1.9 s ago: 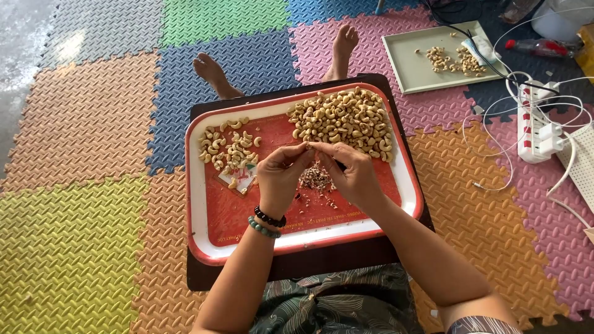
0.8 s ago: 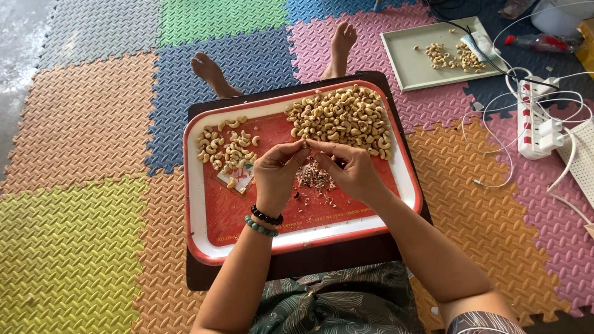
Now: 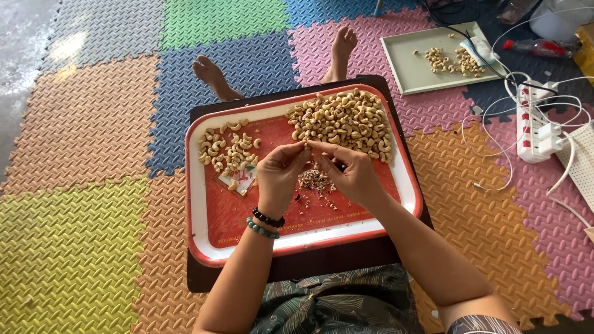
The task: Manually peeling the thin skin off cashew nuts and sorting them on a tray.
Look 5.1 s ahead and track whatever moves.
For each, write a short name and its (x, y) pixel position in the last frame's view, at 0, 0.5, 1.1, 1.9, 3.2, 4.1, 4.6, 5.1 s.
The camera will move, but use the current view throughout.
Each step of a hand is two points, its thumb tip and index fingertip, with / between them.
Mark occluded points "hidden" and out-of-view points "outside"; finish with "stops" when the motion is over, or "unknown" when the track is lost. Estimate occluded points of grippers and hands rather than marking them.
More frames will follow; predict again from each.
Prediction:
small black-handled peeling knife: (339, 164) (338, 166) (345, 152) stops
cashew nut: (306, 145) (308, 147) (318, 150) (316, 150) (317, 155) (318, 153) (319, 152) (313, 148)
left hand: (306, 153)/(303, 144) (312, 154)/(307, 149) (313, 159)/(315, 150) (309, 151)/(312, 145) (312, 152)/(313, 152) (316, 159)/(315, 155) (312, 155)/(313, 153) (307, 150)/(309, 147)
right hand: (314, 156)/(308, 141) (315, 155)/(308, 145) (319, 158)/(327, 120) (320, 156)/(337, 112) (323, 159)/(324, 125) (325, 158)/(335, 112) (327, 153)/(334, 114) (328, 148)/(328, 119)

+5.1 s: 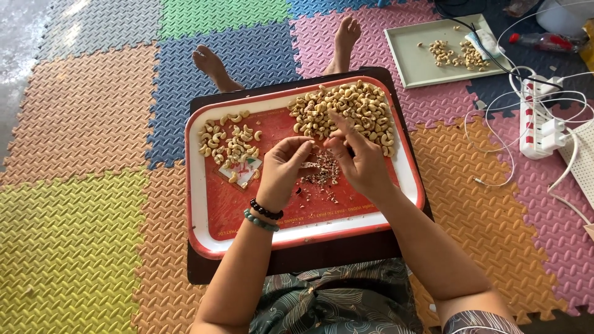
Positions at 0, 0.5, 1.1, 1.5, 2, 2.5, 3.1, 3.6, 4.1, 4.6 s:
small black-handled peeling knife: (349, 148) (344, 157) (386, 169) (344, 155) (363, 130) (350, 141) (353, 145) (344, 155) stops
cashew nut: hidden hidden hidden hidden hidden (329, 146) (313, 139) stops
left hand: (308, 144)/(310, 140) (308, 145)/(308, 137) (309, 146)/(311, 140) (304, 141)/(309, 134) (236, 130)/(224, 125) (312, 150)/(313, 135) (308, 144)/(307, 136) (307, 145)/(308, 136) (307, 145)/(308, 137) (311, 147)/(312, 139)
right hand: (329, 141)/(329, 112) (318, 149)/(312, 133) (320, 148)/(314, 141) (319, 145)/(314, 131) (348, 133)/(350, 102) (334, 151)/(335, 117) (335, 135)/(329, 119) (320, 147)/(314, 135) stops

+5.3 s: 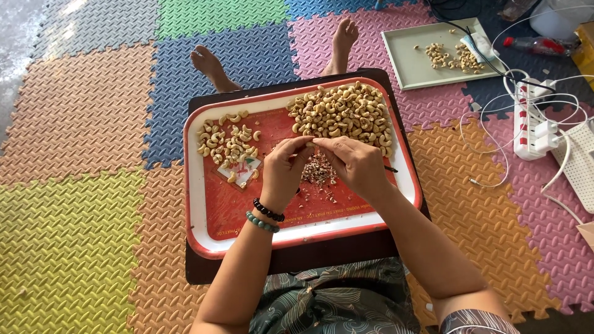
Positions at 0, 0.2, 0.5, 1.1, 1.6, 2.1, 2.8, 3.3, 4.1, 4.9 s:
small black-handled peeling knife: (388, 169) (342, 159) (348, 152) (344, 156) (342, 158) (342, 155) (343, 155) (341, 156) (342, 156) (379, 131)
cashew nut: (311, 143) (310, 144) (313, 142) (312, 139) (312, 141) (312, 140) (312, 141) (310, 141) (312, 142) (269, 152)
right hand: (322, 148)/(316, 142) (319, 150)/(314, 143) (324, 145)/(317, 137) (319, 148)/(314, 134) (319, 146)/(312, 138) (318, 147)/(311, 136) (316, 149)/(311, 137) (318, 149)/(311, 138) (318, 150)/(311, 139) (367, 139)/(364, 107)

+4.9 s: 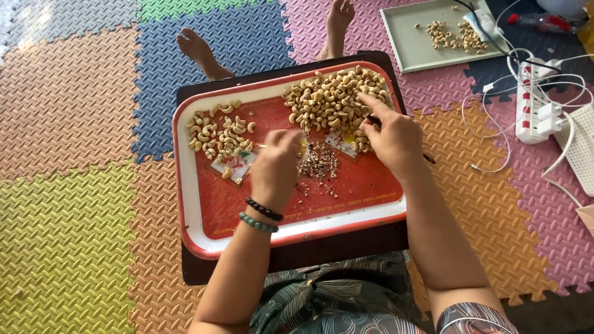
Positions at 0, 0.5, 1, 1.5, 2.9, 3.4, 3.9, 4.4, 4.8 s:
small black-handled peeling knife: (375, 121) (347, 134) (345, 134) (339, 144) (337, 148) (384, 162) (361, 125) (413, 152) (341, 136)
cashew nut: hidden (319, 140) (304, 133) (305, 131) (307, 133) (304, 131) hidden hidden hidden
left hand: (298, 141)/(301, 130) (311, 147)/(305, 119) (298, 137)/(299, 124) (300, 138)/(299, 125) (306, 140)/(295, 116) (302, 134)/(298, 119) (274, 122)/(281, 121) (259, 120)/(246, 105) (310, 141)/(310, 133)
right hand: (363, 129)/(359, 96) (321, 143)/(327, 105) (329, 126)/(322, 106) (313, 136)/(306, 124) (314, 137)/(308, 128) (316, 136)/(307, 127) (350, 118)/(347, 86) (353, 139)/(344, 107) (317, 149)/(322, 107)

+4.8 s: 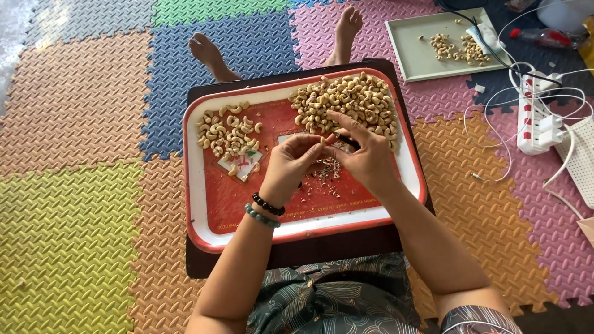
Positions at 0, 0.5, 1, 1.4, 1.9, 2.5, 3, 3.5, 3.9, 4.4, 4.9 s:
small black-handled peeling knife: (348, 141) (341, 153) stops
cashew nut: (323, 140) (310, 137) (311, 137) (313, 138) (313, 137) (314, 137) (309, 135) (311, 136) stops
left hand: (317, 145)/(317, 137) (302, 139)/(307, 134) (308, 143)/(309, 133) (312, 144)/(311, 134) (312, 144)/(311, 133) (310, 143)/(311, 130) (307, 142)/(308, 125) (313, 148)/(309, 125) (313, 148)/(312, 128) stops
right hand: (324, 152)/(330, 112) (321, 148)/(314, 132) stops

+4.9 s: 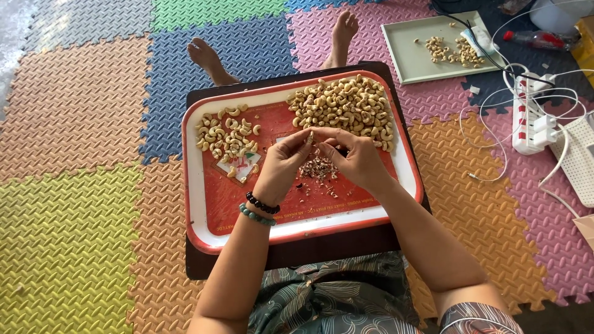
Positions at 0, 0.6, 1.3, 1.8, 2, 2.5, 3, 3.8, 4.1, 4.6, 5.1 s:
small black-handled peeling knife: (341, 149) (385, 167) (339, 151) (340, 148) (340, 148) (342, 150) (360, 130) (334, 144) (343, 144) (339, 150) (339, 152)
cashew nut: (310, 137) (312, 137) (312, 136) (312, 134) (312, 134) (314, 135) (265, 145) hidden hidden hidden hidden
cashew nut: hidden hidden hidden hidden hidden hidden hidden (317, 140) (306, 134) stops
left hand: (310, 145)/(311, 128) (304, 141)/(312, 135) (305, 140)/(311, 133) (304, 138)/(309, 130) (305, 137)/(310, 130) (307, 140)/(312, 133) (297, 145)/(306, 139) (315, 148)/(316, 136) (302, 138)/(303, 127) (307, 142)/(306, 128) (308, 144)/(306, 130)
right hand: (318, 145)/(311, 131) (321, 139)/(314, 131) (319, 140)/(312, 130) (319, 143)/(315, 128) (318, 143)/(315, 128) (322, 137)/(315, 129) (350, 129)/(346, 97) (321, 145)/(315, 117) (326, 139)/(319, 118) (313, 145)/(312, 125) (315, 143)/(312, 126)

